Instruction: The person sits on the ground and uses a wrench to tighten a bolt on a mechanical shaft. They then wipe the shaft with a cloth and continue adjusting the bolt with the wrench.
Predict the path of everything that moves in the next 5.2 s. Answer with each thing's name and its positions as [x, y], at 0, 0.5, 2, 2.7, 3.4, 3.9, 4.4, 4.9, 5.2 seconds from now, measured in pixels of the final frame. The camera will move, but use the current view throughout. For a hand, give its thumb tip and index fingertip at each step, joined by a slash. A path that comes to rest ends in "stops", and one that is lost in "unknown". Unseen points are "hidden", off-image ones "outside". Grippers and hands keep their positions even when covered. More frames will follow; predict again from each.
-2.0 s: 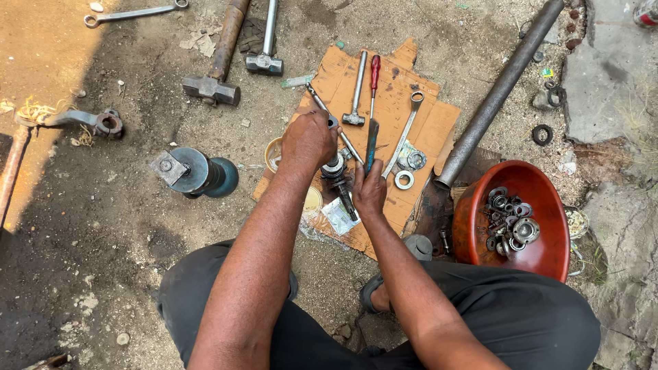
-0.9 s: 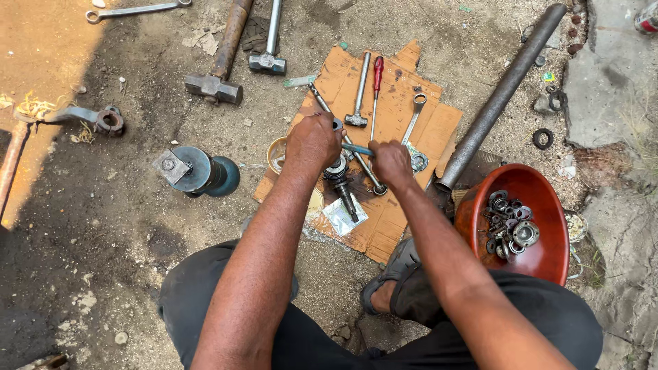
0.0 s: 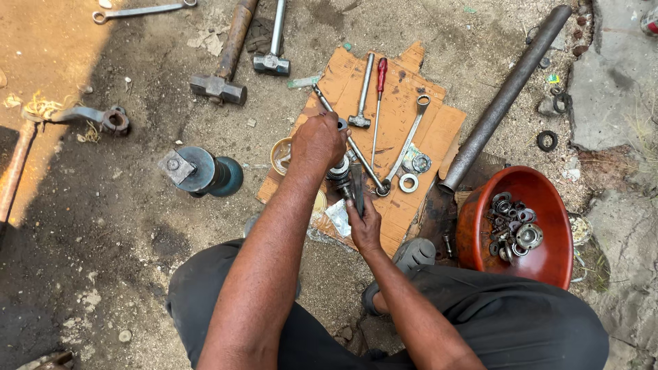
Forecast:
flat blue steel chisel: [358, 189] [367, 191] [426, 131] [445, 142] [447, 165] [445, 169] [440, 162] [436, 165] [435, 164]
left hand: [348, 134]/[332, 128] [346, 134]/[331, 128] [344, 128]/[325, 123] [341, 129]/[325, 120] [345, 133]/[329, 128] [345, 132]/[329, 126] [344, 125]/[323, 120] stops
right hand: [347, 200]/[350, 201] [354, 193]/[361, 192] [432, 145]/[440, 139] [458, 162]/[469, 160] [461, 186]/[478, 175] [461, 190]/[475, 179] [449, 174]/[464, 169] [447, 179]/[460, 173] [445, 178]/[457, 174]

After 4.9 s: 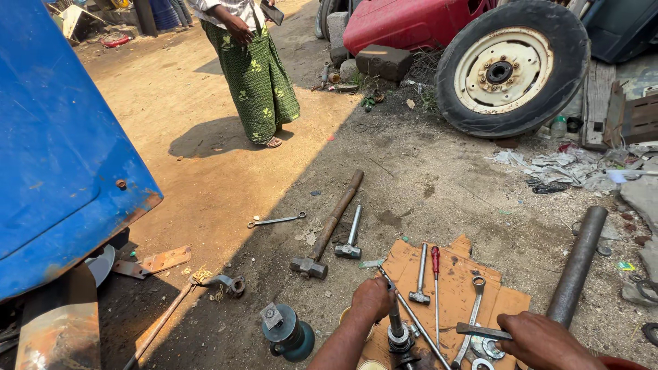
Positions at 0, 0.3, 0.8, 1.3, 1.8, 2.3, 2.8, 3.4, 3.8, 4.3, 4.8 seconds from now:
flat blue steel chisel: [484, 332] [485, 333] [485, 334] [484, 337] [489, 346] [489, 348] [494, 349] [476, 357] [475, 359] [453, 357] outside
left hand: [396, 292]/[382, 287] [397, 291]/[382, 286] [396, 291]/[383, 286] [396, 292]/[383, 288] [396, 295]/[385, 288] [398, 298]/[386, 290] [400, 296]/[387, 288] [400, 295]/[387, 289] [400, 295]/[386, 290] [410, 291]/[398, 287] [416, 289]/[403, 282]
right hand: [499, 347]/[512, 343] [499, 348]/[512, 346] [497, 348]/[512, 346] [497, 351]/[510, 348] [504, 363]/[515, 355] [504, 364]/[515, 355] [508, 362]/[519, 354] [481, 360]/[494, 357] [481, 363]/[494, 359] [466, 357]/[476, 358] outside

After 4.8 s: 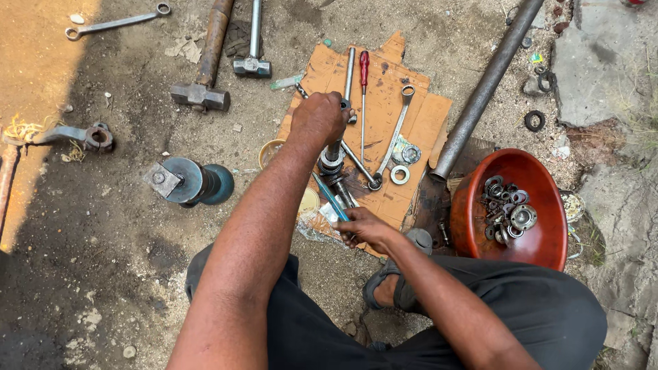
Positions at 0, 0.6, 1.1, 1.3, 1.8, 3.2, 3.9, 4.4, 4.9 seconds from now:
flat blue steel chisel: [331, 197] [323, 168] [324, 188] [358, 181] [352, 111] [334, 175] [361, 179] [373, 199] [352, 210]
left hand: [351, 112]/[333, 104] [347, 114]/[330, 110] [345, 116]/[328, 111] [331, 121]/[315, 116] [327, 124]/[309, 118] [335, 119]/[317, 112] [334, 117]/[315, 110] [334, 120]/[317, 114] [329, 121]/[312, 110]
right hand: [332, 225]/[340, 228] [317, 171]/[328, 170] [330, 200]/[340, 199] [355, 196]/[360, 199] [342, 130]/[351, 142] [349, 186]/[351, 181] [353, 191]/[358, 194] [369, 212]/[380, 215] [340, 181]/[338, 152]

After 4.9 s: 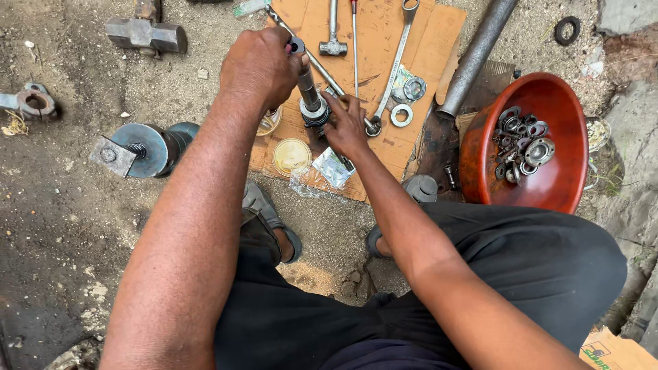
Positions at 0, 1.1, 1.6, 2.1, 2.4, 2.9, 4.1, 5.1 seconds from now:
steel spindle shaft with bearing: [311, 103] [284, 69] [286, 74] [290, 77] [305, 85] [328, 115] [314, 106] [318, 118]
flat blue steel chisel: [347, 161] [361, 152] stops
dark red rag: [271, 111] [223, 50] [215, 44] [217, 46] [244, 66] hidden [264, 65] [268, 105]
left hand: [306, 58]/[283, 44] outside outside outside [269, 25]/[253, 19] [300, 83]/[278, 73] [287, 64]/[270, 58] [300, 66]/[279, 55]
right hand: [330, 129]/[324, 94] [337, 152]/[344, 137] [327, 162]/[335, 144] [335, 158]/[341, 142] [347, 163]/[351, 149] [344, 176]/[351, 162] [283, 148]/[317, 110] [440, 54]/[453, 54]

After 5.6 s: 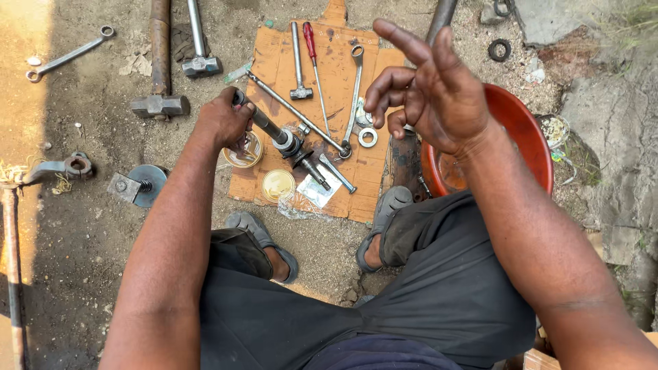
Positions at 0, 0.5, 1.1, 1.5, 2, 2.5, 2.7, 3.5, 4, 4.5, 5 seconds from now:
steel spindle shaft with bearing: [278, 135] [266, 118] [268, 122] [273, 126] stops
flat blue steel chisel: [337, 173] [337, 173] [336, 171] [335, 170] [332, 168] [313, 120] [296, 79] [277, 167] [287, 164] [317, 148] [306, 159]
dark red rag: [241, 142] [247, 122] [245, 140] [243, 142] [241, 142] [240, 142] [241, 142] hidden hidden hidden [255, 133]
left hand: [255, 103]/[236, 88] [243, 75]/[249, 91] [256, 92]/[248, 86] [257, 91]/[248, 85] [257, 91]/[250, 86] [254, 95]/[249, 91] [254, 93]/[247, 91] [266, 81]/[257, 82] [267, 84]/[259, 85] [266, 84]/[258, 85] [262, 85]/[254, 84]
right hand: [445, 41]/[383, 24] [247, 134]/[262, 91] [263, 145]/[271, 128] [340, 184]/[350, 177] [336, 183]/[342, 176] [324, 133]/[326, 122] [297, 103]/[310, 104] [275, 174]/[283, 166] [287, 173]/[300, 167] [303, 158]/[315, 161] [306, 168]/[318, 163]

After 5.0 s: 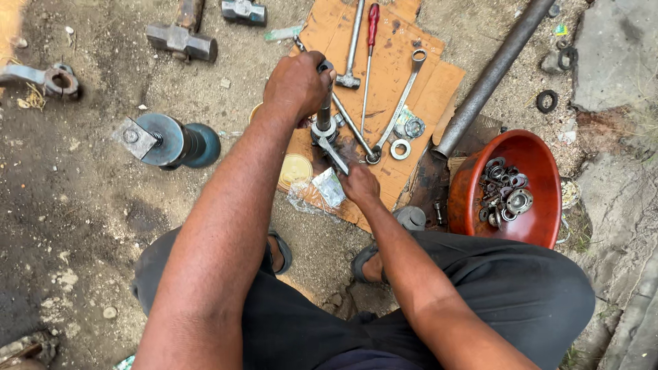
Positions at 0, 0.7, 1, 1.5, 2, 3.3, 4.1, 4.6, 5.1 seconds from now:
flat blue steel chisel: [334, 156] [360, 101] [346, 143] [308, 141] [321, 153] [348, 113] [347, 146] [363, 114] [345, 145]
right hand: [333, 167]/[345, 165] [348, 123]/[359, 130] [339, 157]/[353, 155] [310, 152]/[322, 146] [341, 164]/[340, 158] [350, 135]/[361, 134] [343, 164]/[358, 160] [353, 132]/[364, 122] [343, 162]/[357, 156]

